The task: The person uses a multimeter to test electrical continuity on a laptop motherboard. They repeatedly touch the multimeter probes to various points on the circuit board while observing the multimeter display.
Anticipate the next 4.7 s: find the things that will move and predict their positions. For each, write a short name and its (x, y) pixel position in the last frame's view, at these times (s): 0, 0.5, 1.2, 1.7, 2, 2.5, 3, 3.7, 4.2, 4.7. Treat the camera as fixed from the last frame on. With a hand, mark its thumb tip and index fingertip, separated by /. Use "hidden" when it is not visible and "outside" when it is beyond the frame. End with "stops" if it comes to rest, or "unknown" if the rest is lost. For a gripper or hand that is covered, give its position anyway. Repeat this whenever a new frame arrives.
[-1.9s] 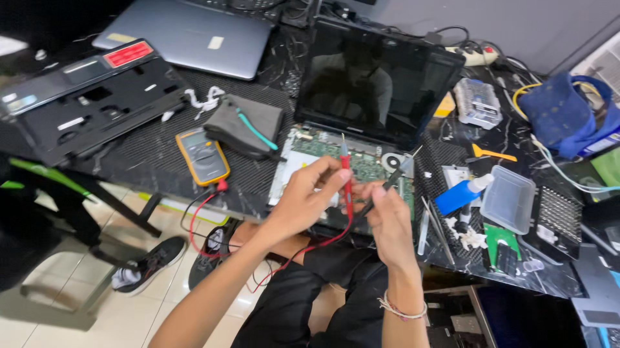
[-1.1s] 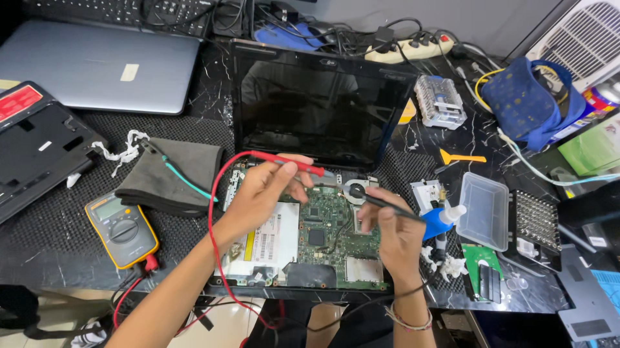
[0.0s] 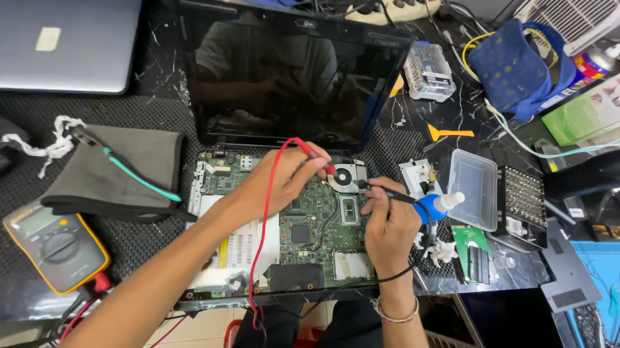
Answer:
yellow and gray multimeter: (57, 246) (57, 246) (57, 246) (25, 255) (29, 254) stops
red multimeter probe: (316, 158) (314, 158) (50, 300) outside outside outside outside outside stops
black multimeter probe: (389, 193) (380, 194) (138, 282) (7, 274) (34, 257) (53, 269) (40, 325) (54, 270) (42, 270) (52, 260)
left hand: (322, 162)/(334, 164) (320, 167)/(330, 168) (73, 315)/(46, 297) outside (4, 315)/outside outside outside outside outside outside
right hand: (382, 186)/(368, 184) (377, 189)/(363, 185) (133, 305)/(122, 285) outside outside/(17, 279) (17, 272)/(32, 281) (22, 318)/(10, 296) (27, 263)/(24, 251) (26, 254)/(25, 258) (40, 242)/(34, 245)

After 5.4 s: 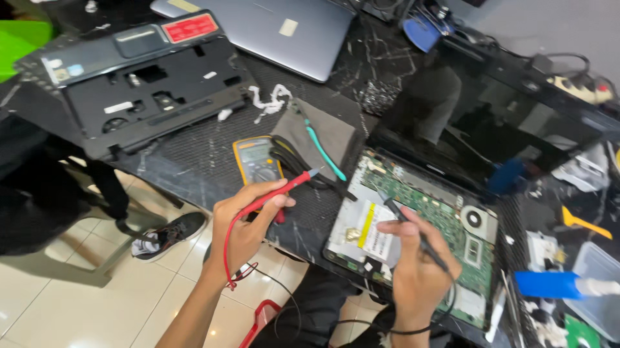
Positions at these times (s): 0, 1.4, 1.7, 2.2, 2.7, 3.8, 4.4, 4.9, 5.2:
red multimeter probe: (280, 190) (210, 211) (276, 219) (334, 220) (378, 212) (453, 240) (429, 237) (482, 241) (492, 255)
black multimeter probe: (415, 233) (317, 243) (372, 244) (380, 247) (379, 258) (382, 247) (362, 248) (364, 233) (353, 224)
left hand: (281, 197)/(286, 185) (212, 215)/(212, 204) (279, 224)/(280, 217) (340, 229)/(345, 225) (352, 236)/(389, 219) (365, 231)/(384, 234) (361, 231)/(383, 226) (361, 225)/(382, 217) (363, 220)/(373, 213)
right hand: (410, 221)/(402, 212) (299, 240)/(294, 217) (359, 246)/(363, 224) (369, 247)/(373, 229) (372, 255)/(373, 235) (437, 237)/(434, 212) (415, 229)/(411, 217) (479, 233)/(461, 227) (490, 247)/(468, 244)

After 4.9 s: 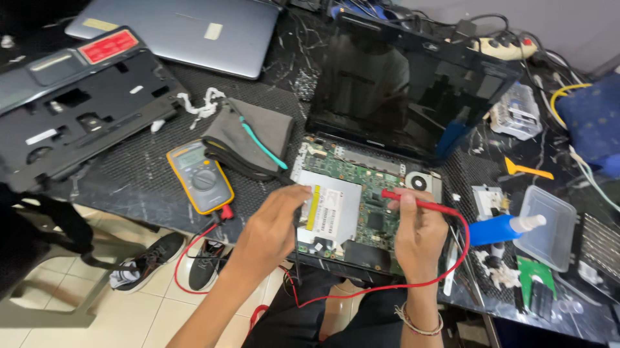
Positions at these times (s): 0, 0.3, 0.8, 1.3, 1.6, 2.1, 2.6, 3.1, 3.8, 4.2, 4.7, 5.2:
yellow and gray multimeter: (201, 177) (201, 177) (201, 177) (201, 177) (201, 177) (201, 177) (201, 177) (197, 177) (202, 180) (194, 187) (254, 190) (342, 215)
red multimeter probe: (414, 201) (426, 213) (419, 213) (414, 213) (413, 213) (412, 213) (331, 205) (239, 193) (224, 196) (223, 204) (289, 236) (369, 257)
black multimeter probe: (297, 215) (285, 207) (285, 211) (284, 211) (284, 211) (284, 211) (279, 225) (178, 238) (191, 227) (187, 242) (227, 260) (329, 272)
left hand: (295, 207)/(312, 196) (294, 202)/(303, 194) (293, 208)/(301, 200) (292, 208)/(301, 200) (292, 209)/(301, 200) (291, 210)/(300, 200) (290, 211)/(298, 201) (185, 225)/(183, 228) (193, 241)/(194, 226) (203, 234)/(198, 240) (244, 256)/(236, 265) (340, 262)/(328, 272)
right hand: (409, 194)/(394, 192) (422, 206)/(405, 208) (414, 208)/(400, 208) (409, 208)/(395, 208) (408, 207)/(395, 208) (407, 207)/(394, 210) (324, 207)/(319, 193) (219, 209)/(224, 202) (203, 213)/(214, 210) (196, 219)/(208, 224) (258, 236)/(275, 254) (342, 251)/(355, 268)

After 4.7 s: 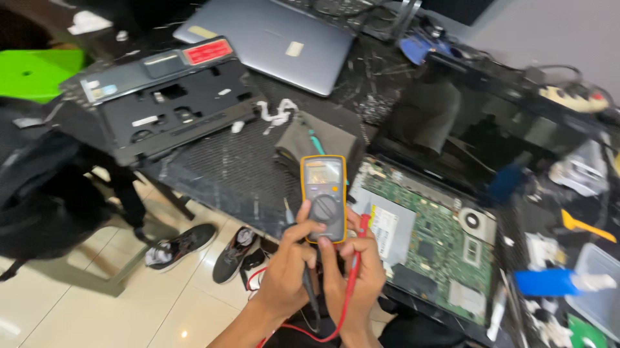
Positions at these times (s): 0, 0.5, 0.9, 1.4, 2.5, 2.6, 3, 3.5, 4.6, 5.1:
yellow and gray multimeter: (324, 199) (401, 237) stops
red multimeter probe: (357, 247) (428, 283) (438, 282) (453, 252) (484, 254) (483, 252) (484, 251) (490, 244) stops
black multimeter probe: (302, 259) (389, 289) (373, 279) (348, 231) (351, 207) (353, 208) (355, 206) (355, 198) stops
left hand: (320, 259)/(309, 266) (400, 282)/(388, 289) (384, 267)/(386, 269) (361, 233)/(365, 225) (370, 208)/(368, 205) (372, 211)/(371, 206) (371, 207)/(373, 205) (374, 198)/(372, 198) stops
right hand: (327, 242)/(343, 262) (400, 272)/(414, 290) (416, 272)/(423, 281) (441, 260)/(451, 232) (486, 249)/(468, 248) (482, 247)/(464, 245) (484, 246)/(464, 242) (490, 234)/(472, 235) stops

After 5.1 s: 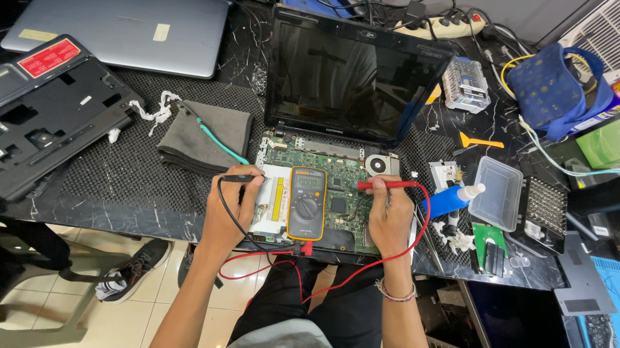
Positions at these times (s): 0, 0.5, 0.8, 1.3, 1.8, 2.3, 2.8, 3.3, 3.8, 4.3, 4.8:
red multimeter probe: (384, 185) (384, 185) (395, 191) stops
black multimeter probe: (240, 179) (240, 179) (240, 178) (247, 190) (247, 193) (247, 192) (247, 186) (248, 186) (237, 186) stops
right hand: (379, 178)/(368, 182) (379, 178)/(368, 183) (393, 184)/(378, 186) stops

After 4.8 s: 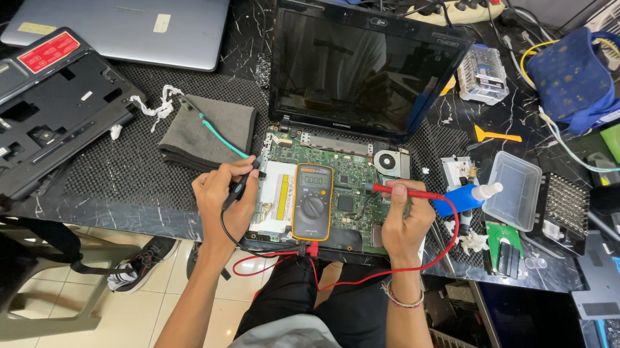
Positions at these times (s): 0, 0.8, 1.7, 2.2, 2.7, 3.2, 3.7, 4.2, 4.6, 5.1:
red multimeter probe: (403, 191) (401, 192) (347, 196) (346, 196) (357, 199) (362, 198) (388, 190) (407, 181) stops
black multimeter probe: (240, 186) (237, 186) (254, 202) (254, 202) (247, 196) (243, 192) stops
left hand: (255, 170)/(254, 171) (251, 174)/(249, 174) (274, 195)/(274, 195) (276, 195)/(274, 194) (262, 186)/(263, 190) (257, 180)/(261, 182) stops
right hand: (402, 183)/(385, 186) (401, 184)/(383, 184) (346, 196)/(339, 185) (347, 195)/(340, 186) (356, 198)/(348, 188) (363, 198)/(353, 190) (381, 185)/(377, 181) (400, 177)/(401, 173) (409, 175)/(407, 172) (402, 175)/(402, 174)

